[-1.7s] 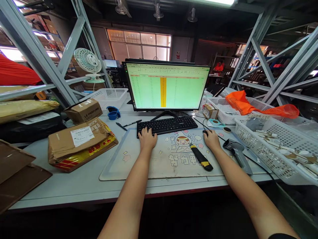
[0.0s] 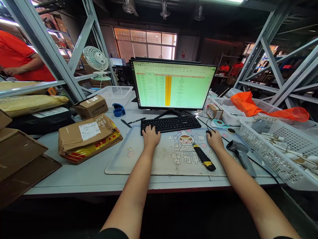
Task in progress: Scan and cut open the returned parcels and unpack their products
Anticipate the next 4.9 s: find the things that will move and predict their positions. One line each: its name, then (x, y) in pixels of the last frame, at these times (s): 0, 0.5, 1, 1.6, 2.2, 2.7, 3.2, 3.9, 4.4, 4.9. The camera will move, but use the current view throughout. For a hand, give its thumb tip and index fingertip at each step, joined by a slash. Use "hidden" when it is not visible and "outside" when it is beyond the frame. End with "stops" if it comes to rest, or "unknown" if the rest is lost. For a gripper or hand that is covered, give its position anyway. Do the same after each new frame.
brown cardboard parcel with yellow tape and white label: (89, 138) (89, 138) (89, 138) (89, 138) (89, 138) (89, 138) (89, 136) (99, 140) (109, 146) (111, 150)
gray handheld barcode scanner: (241, 153) (241, 153) (241, 153) (241, 153) (241, 153) (241, 153) (241, 153) (241, 153) (228, 161) (208, 173)
left hand: (158, 131)/(154, 127) (158, 132)/(154, 127) (158, 132)/(154, 127) (158, 132)/(155, 127) (158, 132)/(155, 127) (145, 128)/(144, 123) (77, 139)/(65, 139) (89, 151)/(70, 147) (95, 157)/(83, 151) (96, 151)/(84, 138)

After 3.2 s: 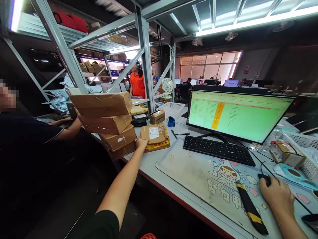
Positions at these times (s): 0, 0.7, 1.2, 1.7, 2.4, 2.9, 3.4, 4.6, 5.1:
brown cardboard parcel with yellow tape and white label: (155, 137) (160, 142) (164, 148) (168, 153) (177, 154) (176, 154) (180, 155) (172, 152) (172, 153)
gray handheld barcode scanner: (312, 223) (312, 223) (280, 221) (246, 218) (259, 238) (240, 213) (204, 186) (196, 189) (192, 187)
black wired computer mouse: (266, 181) (269, 180) (271, 186) stops
left hand: (148, 136)/(144, 134) (153, 147)/(146, 140) (156, 152)/(150, 145) (160, 149)/(156, 139) (167, 154)/(165, 148) (165, 158)/(163, 151) (171, 162)/(167, 154) (155, 144)/(157, 141) unknown
right hand: (262, 179)/(269, 168) (270, 182)/(271, 175) unknown

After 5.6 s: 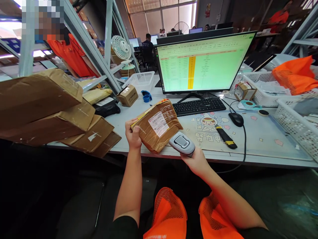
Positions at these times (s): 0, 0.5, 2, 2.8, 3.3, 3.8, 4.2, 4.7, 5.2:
brown cardboard parcel with yellow tape and white label: (158, 126) (157, 126) (181, 129) (185, 139) stops
gray handheld barcode scanner: (182, 144) (182, 140) (267, 136) stops
right hand: (181, 154)/(178, 144) (179, 151)/(177, 139) (241, 137)/(241, 133) (215, 112)/(216, 110) (214, 107)/(220, 103) (187, 109)/(185, 108) (186, 112)/(185, 109) (184, 111)/(183, 108) (187, 110)/(186, 108)

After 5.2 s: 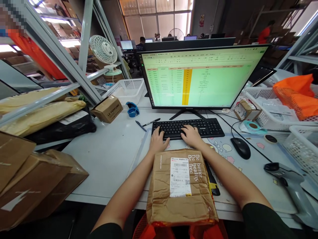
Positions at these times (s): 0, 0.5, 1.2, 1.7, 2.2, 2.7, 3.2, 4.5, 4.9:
right hand: (181, 133)/(180, 129) (187, 130)/(188, 128) (195, 122)/(195, 119) (209, 133)/(210, 129) (210, 134)/(212, 128) (210, 133)/(213, 127) (210, 133)/(212, 128) (210, 134)/(210, 127) (207, 132)/(209, 125)

